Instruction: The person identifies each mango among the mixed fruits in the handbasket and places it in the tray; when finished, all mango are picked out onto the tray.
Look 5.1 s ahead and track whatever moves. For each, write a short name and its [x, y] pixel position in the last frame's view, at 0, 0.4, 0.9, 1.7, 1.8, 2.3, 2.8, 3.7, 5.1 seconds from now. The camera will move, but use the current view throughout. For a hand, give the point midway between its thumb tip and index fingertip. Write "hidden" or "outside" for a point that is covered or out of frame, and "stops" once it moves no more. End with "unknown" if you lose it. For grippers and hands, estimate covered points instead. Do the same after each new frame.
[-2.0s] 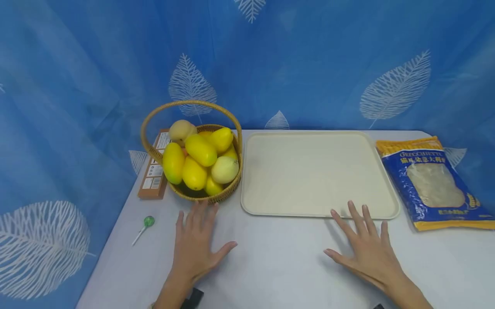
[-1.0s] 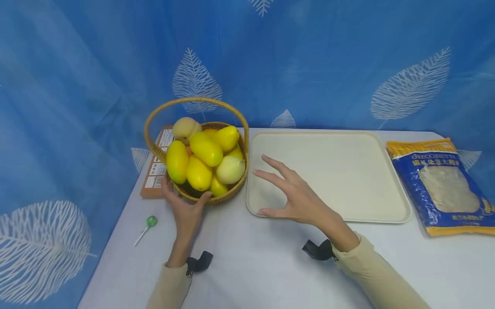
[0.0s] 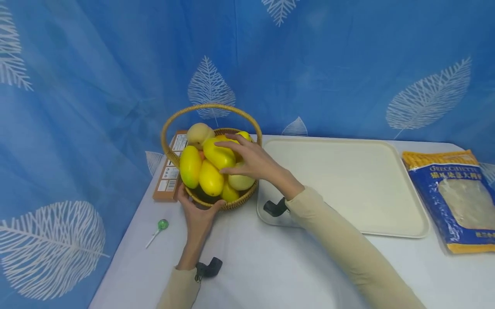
yellow mango: [219, 153] [220, 154] [222, 155] [254, 147] [264, 144] [284, 139] [285, 150] stops
right hand: [219, 158] [220, 161] [224, 163] [258, 163] [268, 160] [284, 147] [284, 154] [282, 157] [206, 186]

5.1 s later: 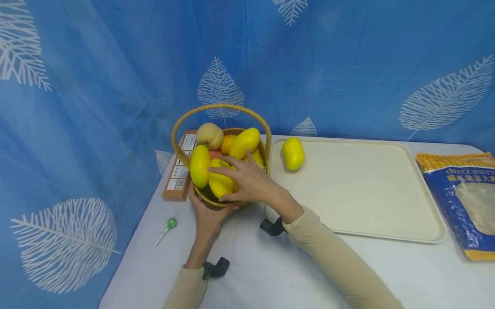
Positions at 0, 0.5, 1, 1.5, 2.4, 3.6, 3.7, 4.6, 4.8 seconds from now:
yellow mango: [221, 179] [222, 179] [222, 178] [238, 167] [315, 132] [317, 151] stops
right hand: [216, 187] [217, 189] [220, 189] [239, 181] [314, 142] [315, 154] unknown

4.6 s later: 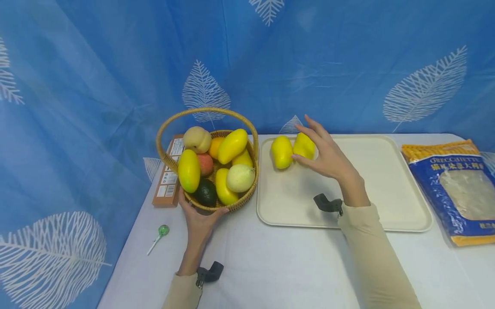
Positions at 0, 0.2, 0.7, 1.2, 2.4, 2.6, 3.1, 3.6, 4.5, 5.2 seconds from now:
yellow mango: [189, 171] [189, 171] [189, 171] [189, 171] [188, 171] [188, 170] [188, 171] [199, 170] [261, 170] [281, 184]
right hand: [297, 141] [291, 142] [247, 173] [215, 183] [184, 186] [186, 184] [183, 185] [197, 186] [263, 184] [280, 190]

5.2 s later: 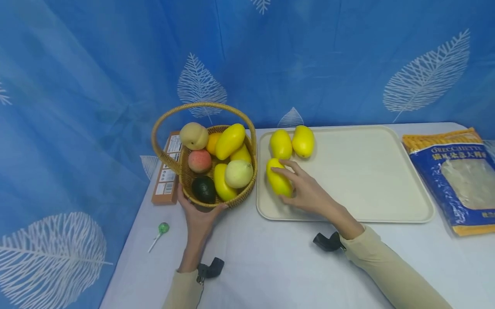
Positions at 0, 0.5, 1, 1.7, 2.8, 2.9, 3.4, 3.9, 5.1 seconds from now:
yellow mango: [279, 179] [278, 182] [277, 182] [268, 186] stops
right hand: [278, 184] [272, 188] [271, 188] [271, 185] [216, 154] [215, 153] [213, 153] [216, 153] [223, 160]

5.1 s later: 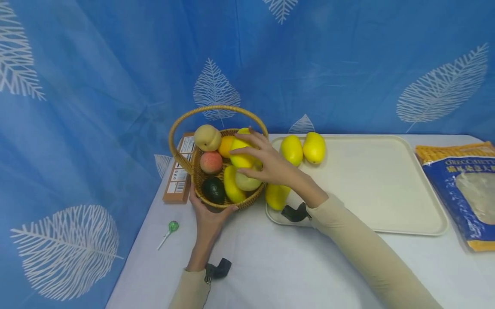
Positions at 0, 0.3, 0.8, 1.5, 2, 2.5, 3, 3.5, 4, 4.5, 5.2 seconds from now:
yellow mango: [242, 150] [261, 162] [301, 178] [311, 189] [312, 188] [317, 189] stops
pale green round fruit: [248, 178] [248, 178] [248, 178] [248, 178] [248, 178] [248, 178] [252, 178] [240, 160] [241, 171] stops
right hand: [237, 162] [257, 179] [297, 193] [307, 203] [305, 203] [292, 203] [260, 206] [247, 194] [239, 190] stops

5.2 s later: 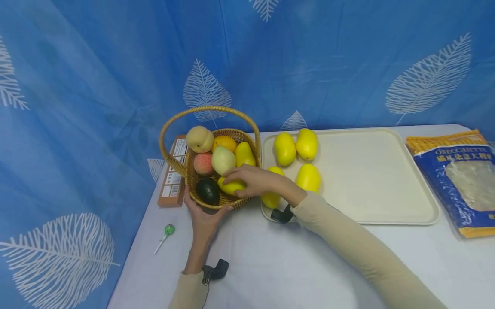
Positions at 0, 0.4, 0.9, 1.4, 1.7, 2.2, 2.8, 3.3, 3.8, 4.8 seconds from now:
yellow mango: [233, 185] [235, 186] [239, 186] [240, 185] [250, 178] [276, 162] [319, 135] [334, 142] [335, 145] [331, 146]
right hand: [230, 189] [232, 187] [239, 192] [241, 194] [252, 190] [281, 177] [321, 146] [333, 148] [333, 151] [331, 146]

